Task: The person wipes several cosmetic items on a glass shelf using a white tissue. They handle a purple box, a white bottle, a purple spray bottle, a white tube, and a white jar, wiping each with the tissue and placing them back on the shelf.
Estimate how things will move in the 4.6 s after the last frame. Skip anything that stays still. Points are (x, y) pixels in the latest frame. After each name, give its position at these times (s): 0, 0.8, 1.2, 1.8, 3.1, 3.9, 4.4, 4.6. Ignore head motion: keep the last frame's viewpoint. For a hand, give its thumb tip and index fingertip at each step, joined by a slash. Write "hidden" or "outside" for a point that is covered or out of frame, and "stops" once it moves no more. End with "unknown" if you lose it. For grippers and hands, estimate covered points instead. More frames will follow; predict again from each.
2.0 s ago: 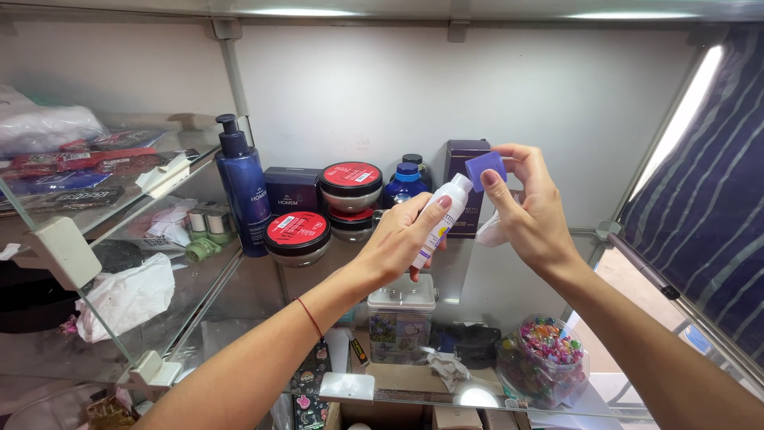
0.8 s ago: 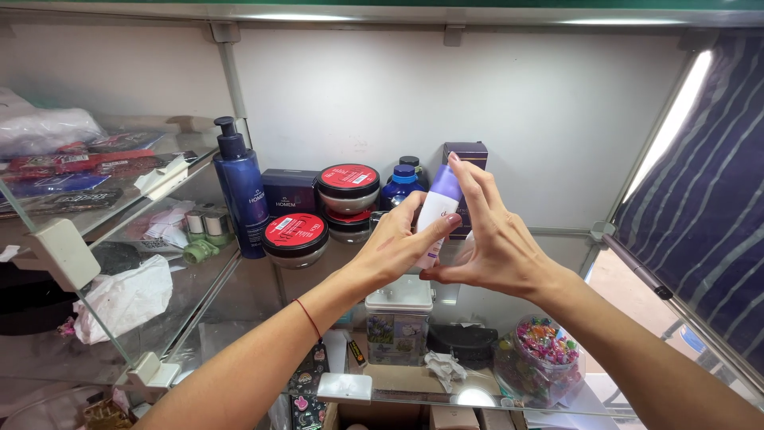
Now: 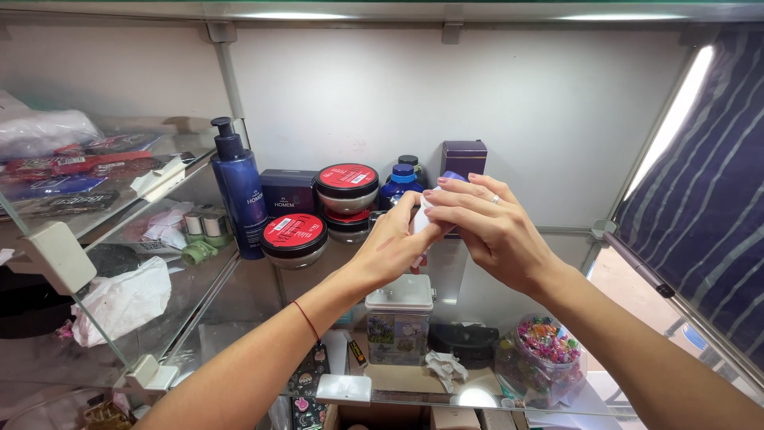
white sunscreen bottle: (424, 216) (430, 209) (428, 219) (415, 198) (396, 177) (423, 197) (481, 209) (510, 210)
blue-violet bottle cap: (451, 179) (450, 186) (450, 176) (434, 157) (387, 136) (424, 145) (515, 172) (525, 164)
white wiping tissue: (491, 198) (482, 207) (480, 168) (448, 224) (455, 199) (493, 218) (529, 195) (538, 185)
left hand: (450, 221)/(435, 207) (448, 220)/(430, 197) (425, 181)/(440, 198) (397, 174)/(435, 197) (367, 157)/(420, 161) (420, 177)/(436, 174) (457, 230)/(433, 187) (452, 224)/(436, 187)
right hand: (456, 217)/(426, 214) (486, 197)/(458, 174) (495, 177)/(473, 152) (418, 264)/(385, 259) (415, 242)/(397, 240) (475, 205)/(472, 158) (488, 175)/(532, 131) (501, 164)/(536, 141)

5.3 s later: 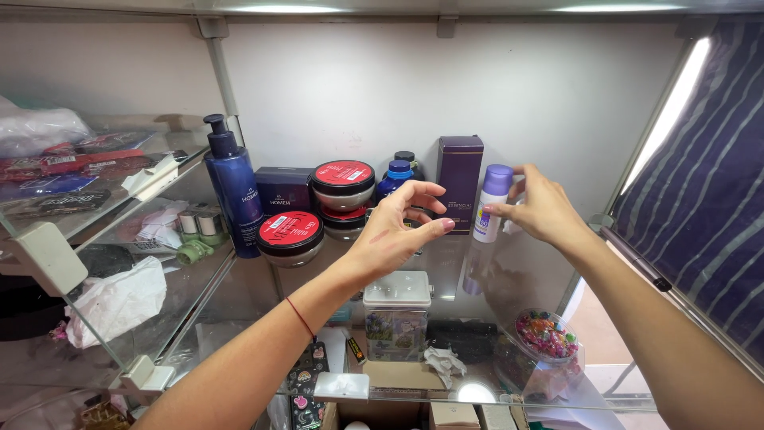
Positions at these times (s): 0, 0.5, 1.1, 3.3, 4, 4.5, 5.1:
white sunscreen bottle: (489, 214) (486, 209) (484, 204) (477, 204) stops
pink-purple spray cap: hidden hidden hidden hidden (468, 205) (468, 224) (475, 226)
left hand: (448, 224)/(442, 192) (449, 227)/(445, 195) (449, 232)/(446, 201) (446, 247)/(446, 245) (440, 213)/(456, 219) (464, 253)/(443, 240) (471, 253)/(453, 239)
right hand: (486, 208)/(510, 175) (482, 228)/(492, 209) (486, 225)/(494, 208) (436, 429)/(426, 424) (447, 194)/(457, 196) (442, 210)/(453, 221) (456, 209)/(464, 227)

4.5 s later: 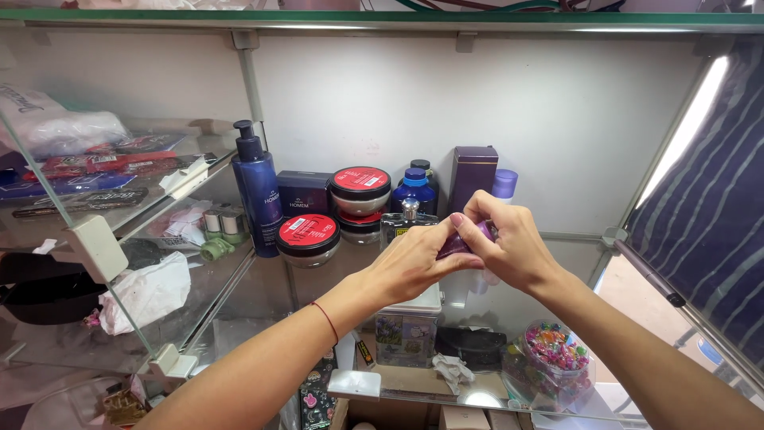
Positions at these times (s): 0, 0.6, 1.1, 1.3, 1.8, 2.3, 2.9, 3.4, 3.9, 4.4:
white wiping tissue: hidden hidden hidden hidden hidden hidden (503, 184) (484, 203) (467, 220) (509, 187)
purple spray bottle: (455, 244) (459, 247) (456, 247) (455, 247) (447, 228) (446, 228) (441, 225) (437, 219) (445, 220) (451, 217)
pink-purple spray cap: (485, 231) (492, 234) (494, 233) (500, 230) (485, 245) (484, 259) (494, 276) stops
left hand: (480, 258)/(459, 245) (486, 259)/(469, 245) (483, 251)/(469, 250) (480, 256)/(476, 234) (451, 248)/(445, 213) (449, 248)/(445, 207) (448, 242)/(438, 211) (447, 231)/(436, 203) (434, 228)/(446, 204) (455, 201)/(466, 213)
right hand: (459, 217)/(469, 228) (473, 216)/(480, 234) (474, 217)/(484, 238) (480, 210)/(485, 230) (470, 253)/(481, 247) (453, 282)/(477, 263) (513, 186)/(495, 166) (468, 213)/(444, 198) (473, 207)/(451, 202) (508, 186)/(499, 155)

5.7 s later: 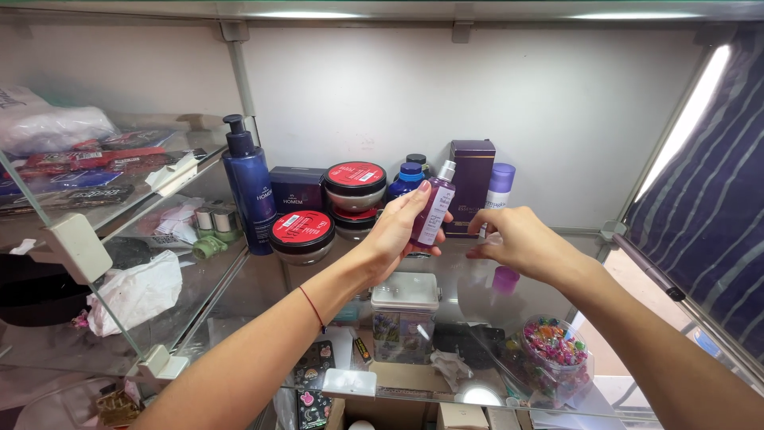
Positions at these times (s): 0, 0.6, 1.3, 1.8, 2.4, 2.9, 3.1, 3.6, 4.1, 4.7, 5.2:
white wiping tissue: hidden hidden (488, 224) (472, 236) (518, 179) (490, 196) (489, 187) (450, 191) (426, 229) (465, 188) (426, 227)
purple spray bottle: (433, 214) (438, 222) (438, 223) (445, 231) (441, 230) (439, 224) (439, 222) (433, 223) (429, 203) (443, 222) (432, 202)
pink-purple spray cap: (506, 276) (494, 223) (457, 179) (460, 182) (463, 191) (454, 187) (457, 183) (456, 171) (447, 160) (462, 168) (455, 165)
left hand: (427, 182)/(445, 194) (448, 195)/(449, 206) (441, 193)/(454, 209) (461, 204)/(464, 210) (461, 215)/(453, 211) (455, 209)/(453, 208) (451, 198)/(456, 204) (429, 188)/(450, 195) (416, 176)/(434, 185) (441, 191)/(466, 203) (419, 171)/(443, 184)
right hand: (469, 254)/(472, 234) (483, 239)/(485, 219) (442, 243)/(468, 150) (449, 267)/(464, 159) (522, 188)/(510, 147) (480, 194)/(459, 177) (486, 188)/(483, 165) (452, 217)/(443, 196) (436, 242)/(418, 239) (470, 202)/(458, 189) (439, 245)/(421, 243)

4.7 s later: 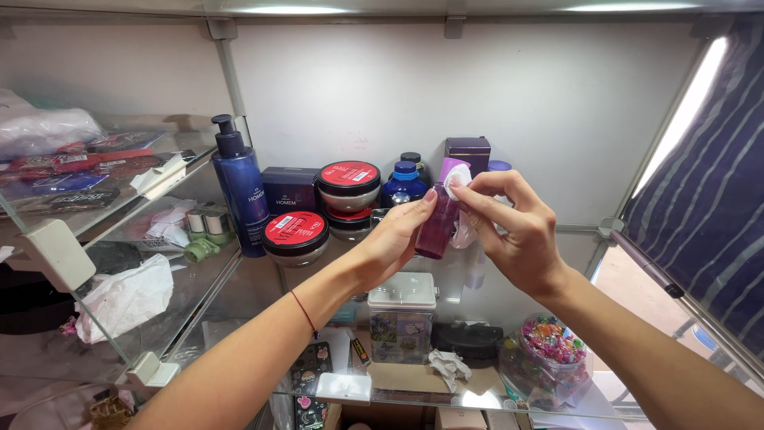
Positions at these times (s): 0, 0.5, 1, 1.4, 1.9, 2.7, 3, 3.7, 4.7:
white wiping tissue: (460, 188) (421, 228) (467, 180) (426, 219) (461, 209) (518, 193) (538, 195) (538, 216) hidden
purple spray bottle: (438, 222) (427, 202) (434, 217) (412, 187) (413, 187) (471, 216) (522, 219) (515, 217) (510, 214)
pink-purple spray cap: (452, 168) (448, 165) (451, 166) (406, 143) (393, 137) (495, 173) (534, 173) (525, 184) (519, 180)
left hand: (436, 190)/(461, 202) (413, 171)/(438, 184) (429, 181)/(454, 200) (392, 166)/(430, 176) (391, 156)/(420, 170) (461, 262)/(447, 205) (461, 264)/(449, 209) (458, 269)/(454, 215) (460, 271)/(455, 217)
right hand: (465, 202)/(453, 188) (434, 246)/(415, 244) (474, 190)/(462, 175) (437, 238)/(418, 232) (453, 219)/(448, 215) (480, 172)/(480, 160) (520, 169)/(524, 163) (521, 198)/(527, 165) (516, 234)/(524, 242)

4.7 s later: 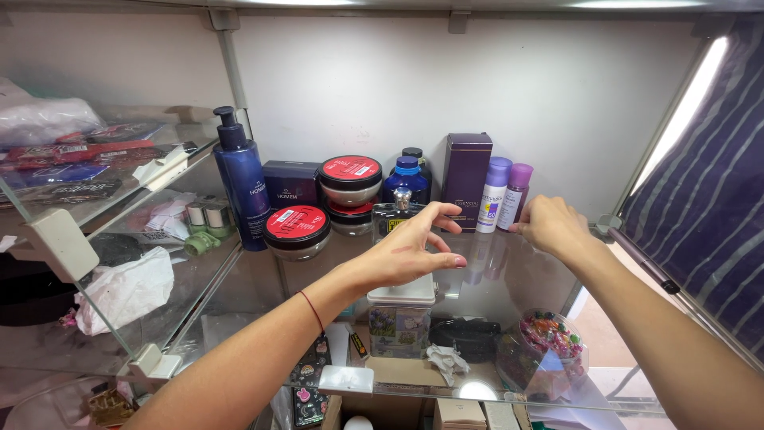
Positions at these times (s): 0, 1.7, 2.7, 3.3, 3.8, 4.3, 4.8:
white wiping tissue: hidden hidden (486, 194) (462, 197) (413, 210) (462, 159) (457, 215)
white cosmetic tube: hidden hidden (439, 207) (436, 200) (436, 190) (431, 199) (430, 183)
left hand: (461, 264)/(457, 211) (456, 223)/(453, 241) (427, 195)/(451, 214) (426, 181)/(452, 207) (391, 170)/(450, 185) (401, 173)/(448, 192) (419, 166)/(445, 172)
right hand: (515, 229)/(523, 236) outside (498, 192)/(502, 166) (471, 198)/(447, 184) (428, 246)/(404, 234) (473, 194)/(450, 175) (437, 246)/(406, 244)

